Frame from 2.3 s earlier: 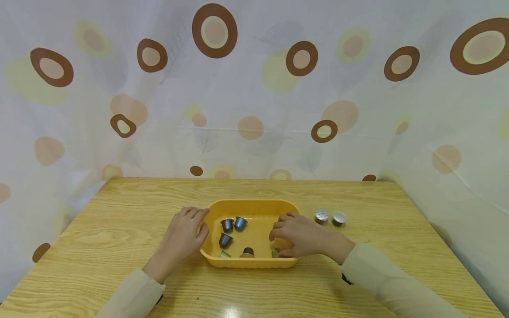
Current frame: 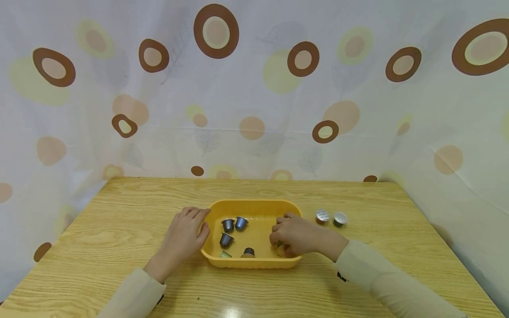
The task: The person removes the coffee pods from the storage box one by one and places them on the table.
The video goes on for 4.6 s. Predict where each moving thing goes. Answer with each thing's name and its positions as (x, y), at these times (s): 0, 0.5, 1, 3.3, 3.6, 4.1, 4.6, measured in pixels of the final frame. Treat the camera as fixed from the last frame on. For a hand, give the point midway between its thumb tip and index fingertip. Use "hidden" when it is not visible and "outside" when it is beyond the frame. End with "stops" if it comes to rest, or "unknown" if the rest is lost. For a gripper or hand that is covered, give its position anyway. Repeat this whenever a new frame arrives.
green coffee pod: (279, 245) (279, 248) (279, 245) (288, 231) (294, 224) (302, 217) (309, 213)
right hand: (283, 244) (282, 244) (282, 243) (289, 230) (296, 223) (305, 217) (311, 212)

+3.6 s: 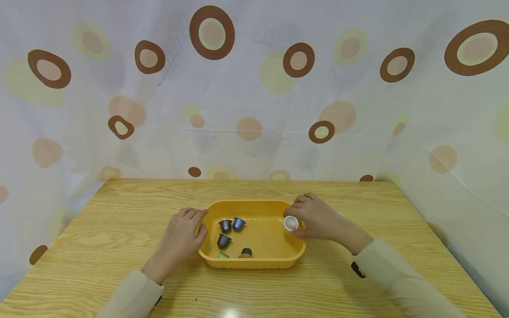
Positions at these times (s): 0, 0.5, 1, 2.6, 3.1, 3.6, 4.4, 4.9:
green coffee pod: (291, 223) (298, 216) (306, 213) (326, 226) stops
right hand: (293, 223) (302, 217) (308, 212) (327, 225) (328, 226) (328, 226) (322, 218) (312, 215)

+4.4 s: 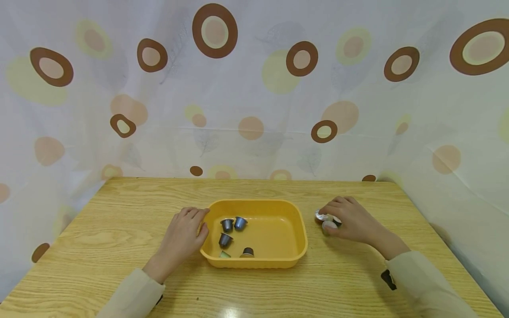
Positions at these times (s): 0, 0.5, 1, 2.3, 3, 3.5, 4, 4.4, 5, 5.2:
right hand: (324, 218) (314, 215) (301, 218) (268, 240) (257, 246) (254, 249) stops

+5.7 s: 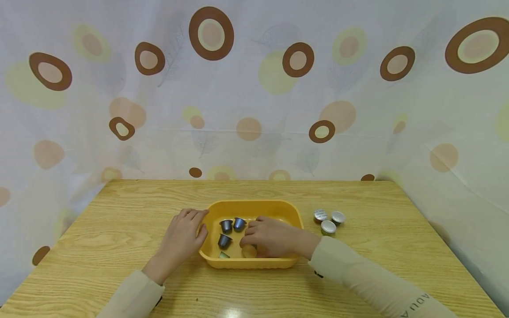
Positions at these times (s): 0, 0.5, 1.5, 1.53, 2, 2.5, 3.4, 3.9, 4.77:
black coffee pod: (249, 251) (255, 245) (272, 229) (273, 228) (284, 217) (296, 209) (314, 213) (311, 221) (311, 224)
right hand: (254, 248) (259, 245) (275, 227) (276, 227) (288, 217) (299, 209) (316, 212) (313, 220) (312, 223)

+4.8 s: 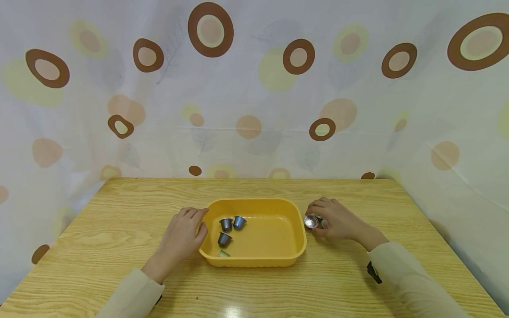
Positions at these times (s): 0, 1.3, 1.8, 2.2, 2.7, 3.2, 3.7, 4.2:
right hand: (313, 221) (310, 213) (304, 208) (297, 208) (284, 212) (271, 216) (261, 220) (254, 220)

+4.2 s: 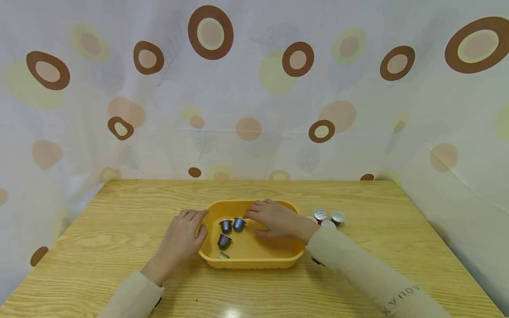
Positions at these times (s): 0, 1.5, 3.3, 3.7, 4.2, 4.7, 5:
blue coffee pod: (239, 224) (240, 226) (247, 229) (247, 228) (250, 226) (258, 222) (265, 218)
right hand: (254, 222) (247, 224) (252, 227) (253, 227) (255, 224) (261, 222) (266, 218)

